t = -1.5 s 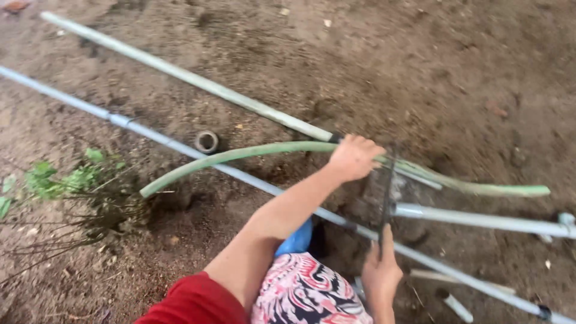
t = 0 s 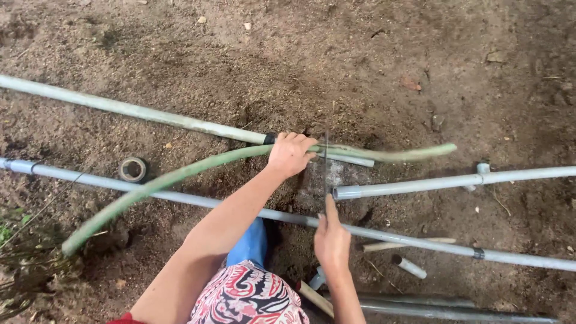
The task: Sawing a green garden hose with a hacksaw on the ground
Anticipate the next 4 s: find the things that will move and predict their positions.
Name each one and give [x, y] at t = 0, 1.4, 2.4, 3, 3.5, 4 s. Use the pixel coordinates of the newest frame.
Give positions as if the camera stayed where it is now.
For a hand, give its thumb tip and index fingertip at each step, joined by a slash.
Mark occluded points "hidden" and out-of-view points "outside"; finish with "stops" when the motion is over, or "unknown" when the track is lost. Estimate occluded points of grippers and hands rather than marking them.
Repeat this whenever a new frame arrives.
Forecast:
hacksaw: [326, 176] [327, 156] [326, 151] [327, 167] [325, 169] [325, 172]
right hand: [322, 216]/[331, 194] [330, 194]/[335, 177] [325, 192]/[332, 172] [326, 213]/[334, 192] [322, 216]/[329, 194] [323, 220]/[332, 198]

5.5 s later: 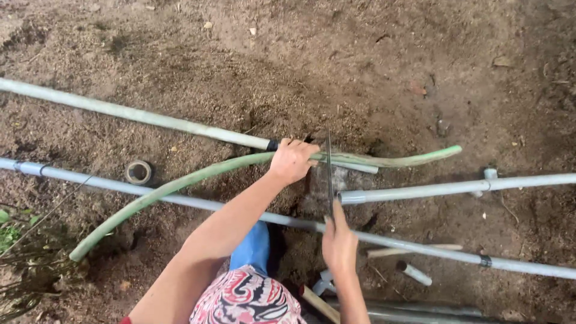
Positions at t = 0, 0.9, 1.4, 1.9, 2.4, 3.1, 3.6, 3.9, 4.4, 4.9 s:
hacksaw: [329, 178] [329, 180] [328, 180] [329, 180] [329, 178] [328, 167] [329, 169] [329, 169] [328, 166] [329, 163]
right hand: [330, 220]/[334, 199] [327, 226]/[335, 204] [329, 229]/[335, 205] [328, 225]/[334, 205] [328, 222]/[334, 203] [328, 204]/[335, 181] [327, 208]/[335, 186] [326, 206]/[333, 187] [327, 204]/[333, 184] [328, 198]/[334, 181]

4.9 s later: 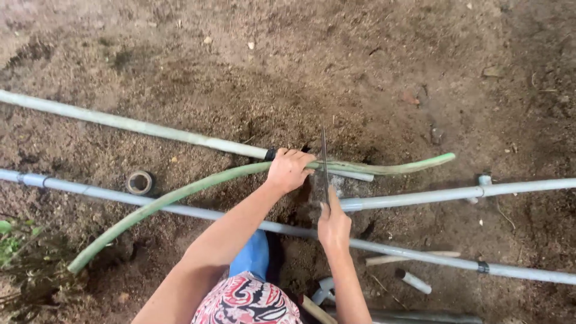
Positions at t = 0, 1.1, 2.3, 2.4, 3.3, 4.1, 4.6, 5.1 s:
hacksaw: [325, 170] [324, 184] [325, 175] [325, 172] [325, 172] [325, 189] [325, 183] [326, 181]
right hand: [325, 205]/[330, 188] [323, 226]/[330, 203] [324, 212]/[329, 193] [324, 210]/[330, 190] [323, 206]/[330, 187] [329, 232]/[332, 214] [323, 226]/[329, 205] [323, 218]/[331, 197]

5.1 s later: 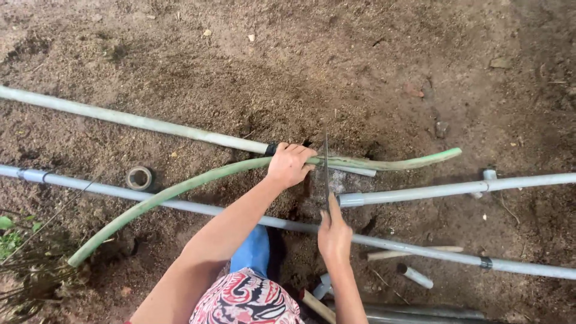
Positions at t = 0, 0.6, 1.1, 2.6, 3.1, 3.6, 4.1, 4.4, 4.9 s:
right hand: [324, 213]/[332, 192] [323, 200]/[332, 179] [325, 206]/[331, 187] [325, 218]/[333, 196] [324, 220]/[332, 198] [324, 227]/[332, 204] [323, 228]/[332, 206] [327, 204]/[332, 185] [325, 205]/[330, 185]

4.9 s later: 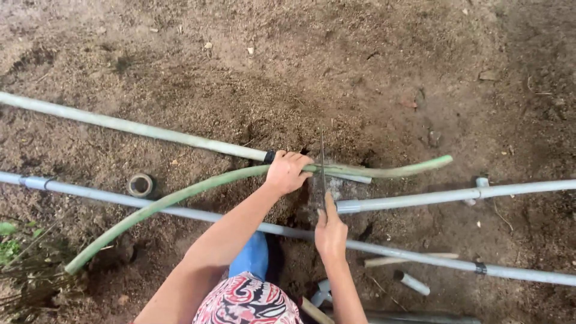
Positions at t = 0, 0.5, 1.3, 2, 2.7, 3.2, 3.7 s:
left hand: [311, 175]/[309, 162] [311, 175]/[309, 163] [311, 175]/[311, 163] [310, 176]/[310, 164] [195, 270]/[193, 264] [141, 306]/[136, 303] [250, 205]/[252, 185]
right hand: [322, 212]/[327, 193] [321, 212]/[328, 193] [320, 224]/[326, 204] [320, 214]/[326, 196] [323, 209]/[327, 192] [322, 218]/[326, 197] [320, 214]/[327, 194]

